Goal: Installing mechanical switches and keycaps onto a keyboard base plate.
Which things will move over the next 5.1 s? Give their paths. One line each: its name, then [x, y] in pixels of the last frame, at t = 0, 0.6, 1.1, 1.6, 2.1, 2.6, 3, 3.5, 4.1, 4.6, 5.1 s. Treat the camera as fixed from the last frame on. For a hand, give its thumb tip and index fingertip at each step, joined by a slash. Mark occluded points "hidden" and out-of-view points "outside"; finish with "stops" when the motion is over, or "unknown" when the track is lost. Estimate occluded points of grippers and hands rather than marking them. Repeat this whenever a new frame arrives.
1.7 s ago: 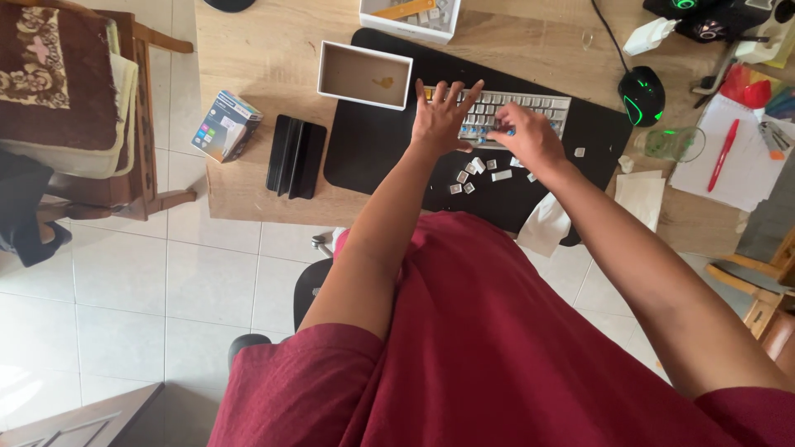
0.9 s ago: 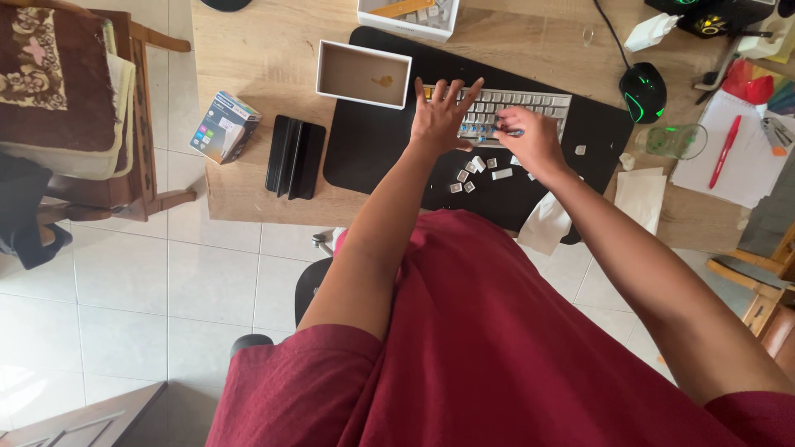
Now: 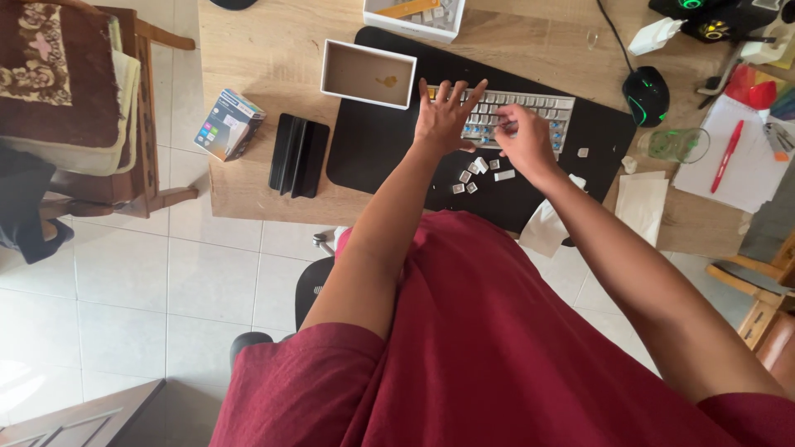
small black keycap puller: [508, 127] [500, 121] [501, 121] [492, 122] [500, 126] [500, 119] hidden hidden hidden hidden hidden
right hand: [494, 126]/[497, 110] [497, 131]/[512, 104] [499, 130]/[507, 109] [489, 132]/[503, 115] [492, 132]/[496, 119] [496, 126]/[504, 107] [493, 133]/[510, 115] [496, 132]/[511, 116] [496, 132]/[513, 117] [492, 132]/[513, 119] [512, 143]/[537, 140]

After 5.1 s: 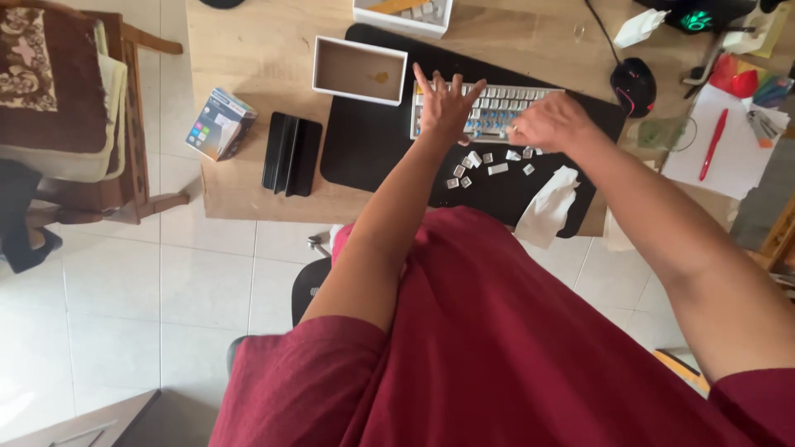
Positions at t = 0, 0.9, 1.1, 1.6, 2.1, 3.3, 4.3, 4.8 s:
right hand: [510, 138]/[535, 135] [503, 118]/[499, 104] [491, 121]/[492, 102] [486, 132]/[490, 110] [484, 134]/[486, 111] [478, 121]/[487, 109] [490, 130]/[499, 110] [483, 130]/[496, 101]

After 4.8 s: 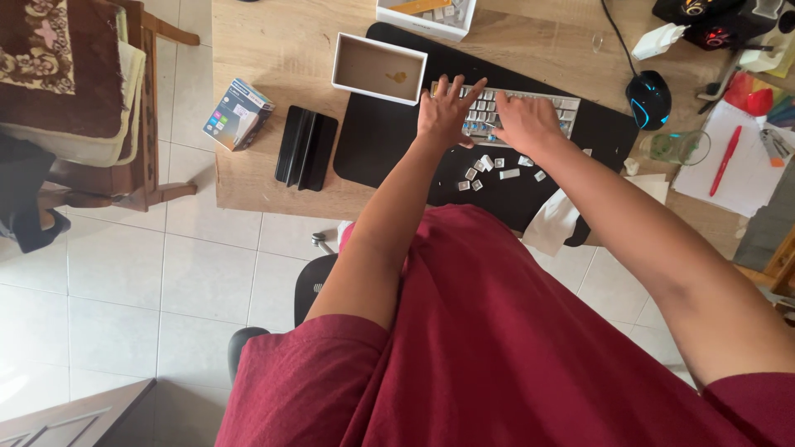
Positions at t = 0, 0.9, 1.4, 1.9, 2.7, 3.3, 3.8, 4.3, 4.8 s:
small black keycap puller: [497, 120] [497, 123] hidden hidden hidden hidden [506, 143] [499, 136] [532, 192]
white square keycap: hidden hidden hidden hidden hidden [497, 162] [493, 148] [489, 132] [521, 186]
right hand: [492, 133]/[506, 104] [497, 132]/[513, 115] [489, 133]/[509, 115] [492, 132]/[510, 115] [489, 135]/[511, 122] [495, 167]/[512, 155] [493, 142]/[515, 132] [490, 138]/[501, 128] [523, 192]/[533, 184]

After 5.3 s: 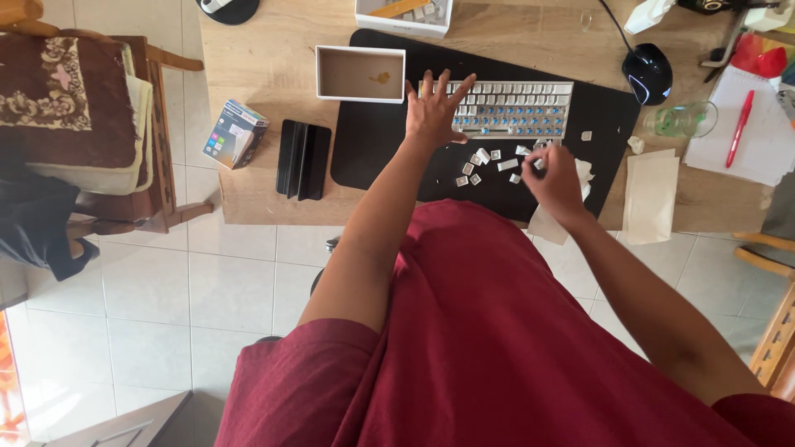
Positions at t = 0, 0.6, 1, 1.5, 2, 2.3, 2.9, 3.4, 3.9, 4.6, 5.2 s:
small black keycap puller: [535, 168] [487, 114] [484, 112] [482, 111] [478, 115] hidden hidden hidden hidden hidden hidden
left hand: [462, 144]/[474, 73] [462, 144]/[473, 72] [461, 144]/[472, 72] [461, 146]/[470, 72] [462, 147]/[471, 73] [462, 146]/[471, 73] [461, 146]/[471, 73] [460, 146]/[469, 75] [458, 146]/[467, 76] [462, 143]/[462, 65] [461, 144]/[457, 71]
right hand: [521, 170]/[533, 161] [475, 112]/[486, 103] [481, 119]/[485, 98] [476, 122]/[485, 102] [476, 125]/[486, 109] [474, 123]/[478, 106] [472, 125]/[489, 105] [472, 124]/[492, 109] [477, 121]/[502, 110] [482, 144]/[502, 130] [469, 125]/[490, 102]

